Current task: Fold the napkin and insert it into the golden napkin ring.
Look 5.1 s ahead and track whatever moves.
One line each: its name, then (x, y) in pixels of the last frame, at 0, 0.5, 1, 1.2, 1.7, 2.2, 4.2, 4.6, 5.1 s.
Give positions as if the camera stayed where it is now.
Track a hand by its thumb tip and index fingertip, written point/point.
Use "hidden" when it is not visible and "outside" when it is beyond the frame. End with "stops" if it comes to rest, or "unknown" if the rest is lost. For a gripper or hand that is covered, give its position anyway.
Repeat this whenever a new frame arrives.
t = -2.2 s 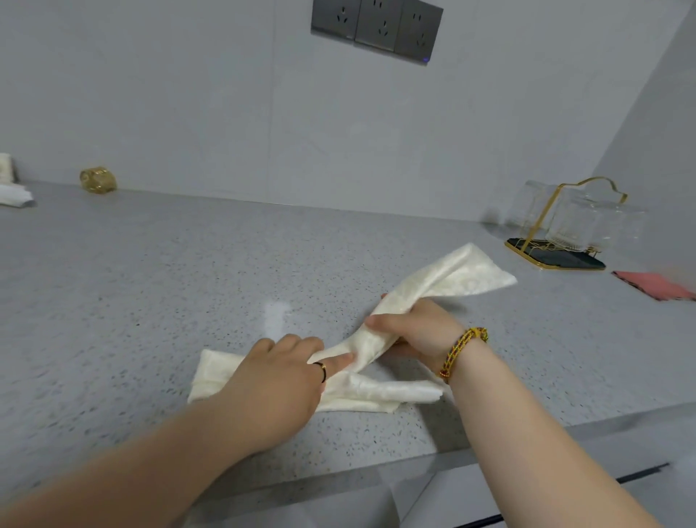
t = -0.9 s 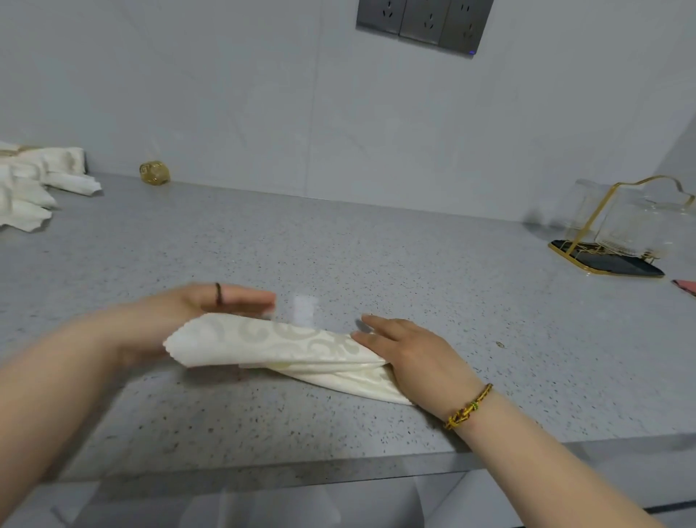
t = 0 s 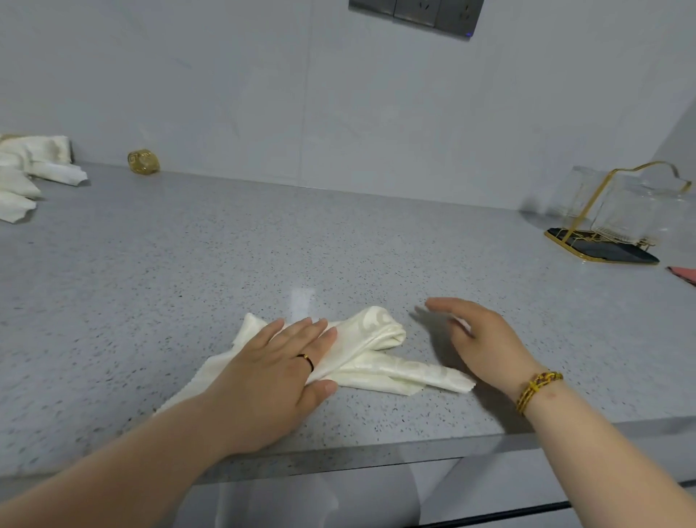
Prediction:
cream cloth napkin: (332, 357) (322, 362) (319, 355) (316, 351) (324, 341) (327, 336) (82, 247) (148, 248) (205, 258)
golden napkin ring: (144, 162) (144, 162) (144, 162) (144, 162) (144, 162) (144, 162) (157, 160) (244, 224) (294, 238)
left hand: (325, 399)/(340, 311) (315, 379)/(334, 303) (316, 348)/(333, 325) (310, 346)/(320, 348) (330, 349)/(314, 341) (330, 319)/(338, 297) (82, 248)/(78, 256) (149, 244)/(155, 234) (202, 249)/(208, 241)
right hand: (447, 313)/(421, 290) (318, 330)/(309, 298) (325, 389)/(323, 347) (322, 366)/(326, 349) (323, 357)/(327, 348) (330, 331)/(331, 325) (186, 163)/(188, 167) (294, 244)/(289, 252) (300, 273)/(302, 229)

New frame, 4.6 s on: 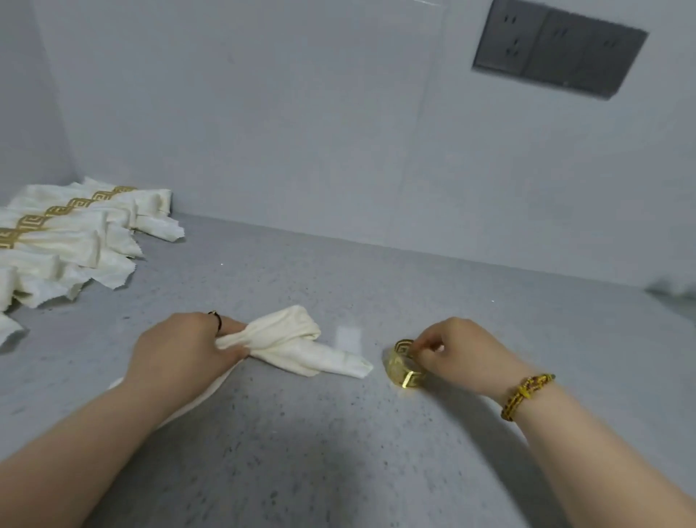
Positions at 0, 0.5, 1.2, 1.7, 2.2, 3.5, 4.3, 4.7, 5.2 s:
cream cloth napkin: (248, 339) (310, 357) (308, 343) (312, 346) (333, 354) (363, 387) (363, 395) (346, 415) (364, 405)
golden napkin ring: (403, 364) (461, 388) (469, 360) (462, 377) (445, 366) (450, 378) (442, 387) (441, 397) (426, 395)
left hand: (250, 336)/(256, 319) (310, 348)/(314, 334) (307, 346)/(306, 329) (311, 342)/(309, 320) (340, 353)/(336, 331) (368, 389)/(384, 373) (402, 422)/(397, 330) (451, 409)/(444, 355) (428, 403)/(422, 382)
right hand: (414, 346)/(403, 351) (424, 390)/(423, 324) (428, 367)/(446, 331) (420, 383)/(444, 342) (404, 367)/(438, 337) (435, 362)/(416, 354) (421, 379)/(408, 368) (414, 382)/(413, 371) (415, 378)/(423, 370)

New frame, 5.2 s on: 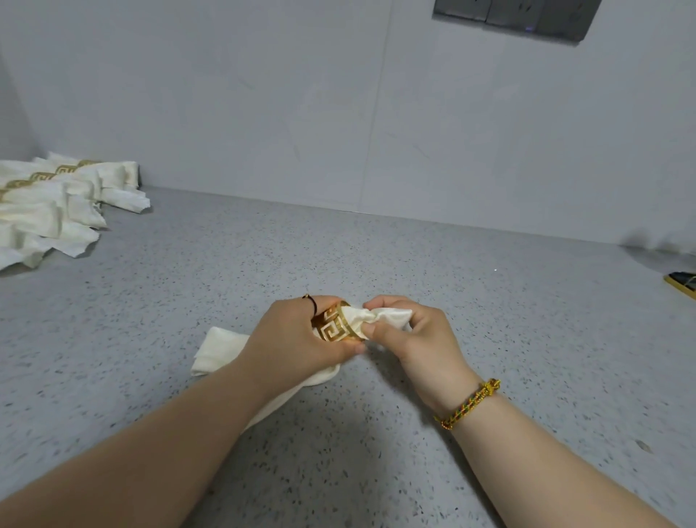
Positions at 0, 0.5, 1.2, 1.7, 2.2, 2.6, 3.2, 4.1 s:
cream cloth napkin: (304, 348) (346, 338) (345, 327) (322, 339) (318, 327) (320, 325) (297, 339) (332, 335)
golden napkin ring: (334, 323) (341, 333) (319, 327) (323, 335) (318, 321) (323, 320) (329, 329) (337, 330)
left hand: (367, 345)/(362, 326) (369, 358)/(355, 336) (342, 344)/(337, 311) (270, 290)/(259, 290) (287, 350)/(266, 277) (244, 274)/(250, 279) (278, 329)/(285, 293) (268, 308)/(280, 300)
right hand: (357, 323)/(359, 313) (360, 308)/(370, 288) (378, 301)/(381, 304) (397, 334)/(406, 332) (375, 318)/(380, 296) (388, 310)/(396, 283) (291, 351)/(299, 311) (393, 322)/(397, 320)

